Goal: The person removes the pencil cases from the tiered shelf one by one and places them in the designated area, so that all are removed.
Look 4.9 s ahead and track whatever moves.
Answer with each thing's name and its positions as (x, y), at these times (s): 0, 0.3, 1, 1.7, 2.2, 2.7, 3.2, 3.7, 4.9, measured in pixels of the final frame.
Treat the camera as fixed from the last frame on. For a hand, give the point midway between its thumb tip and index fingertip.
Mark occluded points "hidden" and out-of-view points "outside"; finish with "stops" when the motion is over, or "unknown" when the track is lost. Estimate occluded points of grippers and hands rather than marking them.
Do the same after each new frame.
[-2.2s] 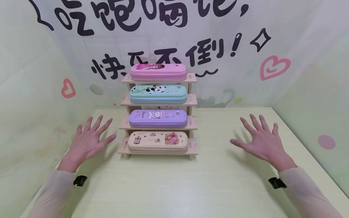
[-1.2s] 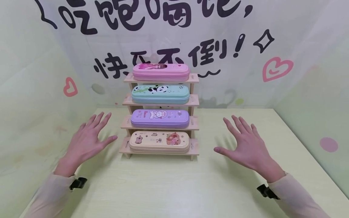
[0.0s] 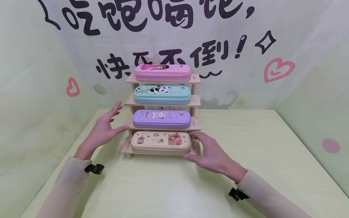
beige cartoon pencil case: (161, 142) (161, 142) (161, 142) (163, 142) (164, 143) (164, 143) (172, 146) (192, 148) (235, 142)
right hand: (186, 145) (184, 145) (182, 143) (184, 144) (184, 145) (184, 146) (193, 148) (213, 148) (257, 143)

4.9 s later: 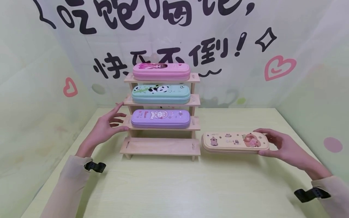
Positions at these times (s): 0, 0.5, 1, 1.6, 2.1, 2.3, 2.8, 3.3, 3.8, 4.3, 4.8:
beige cartoon pencil case: (235, 142) (239, 133) (237, 129) (234, 124) (234, 123) (234, 123) (233, 121) stops
right hand: (258, 143) (260, 134) (258, 128) (253, 123) (252, 122) (251, 122) (250, 120) (249, 118) (250, 117) (252, 117) (254, 119)

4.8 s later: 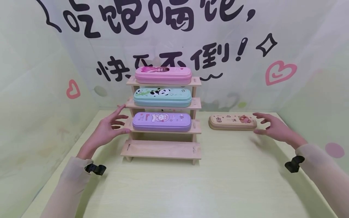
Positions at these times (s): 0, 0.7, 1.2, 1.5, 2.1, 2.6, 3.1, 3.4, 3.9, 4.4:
right hand: (255, 123) (239, 128) (219, 127) (210, 126) (193, 124) (187, 122) (185, 123) stops

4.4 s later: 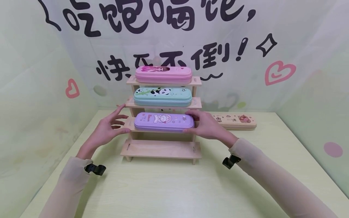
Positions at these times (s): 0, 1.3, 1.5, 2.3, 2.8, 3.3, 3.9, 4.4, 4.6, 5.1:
purple bunny pencil case: (164, 122) (168, 124) (170, 124) (182, 126) (192, 127) (204, 131) (224, 132) (241, 135) (245, 137) (246, 139)
right hand: (184, 123) (188, 125) (191, 125) (204, 126) (214, 128) (227, 131) (247, 134) (266, 138) (271, 140) (270, 141)

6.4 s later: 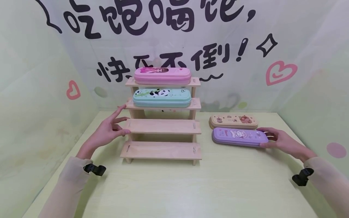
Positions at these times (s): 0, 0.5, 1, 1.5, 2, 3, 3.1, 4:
right hand: (261, 137) (259, 136) (260, 135) (260, 136) (261, 136) (262, 129) (258, 127) (216, 116)

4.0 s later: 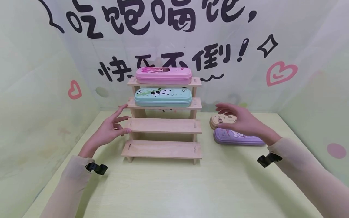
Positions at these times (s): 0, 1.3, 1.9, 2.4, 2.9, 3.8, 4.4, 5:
mint green panda pencil case: (163, 97) (163, 97) (163, 97) (163, 97) (166, 98) (166, 99) (167, 99) (170, 101)
right hand: (217, 116) (188, 97) (185, 96) (184, 95) (185, 96) (185, 97) (186, 98) (192, 99)

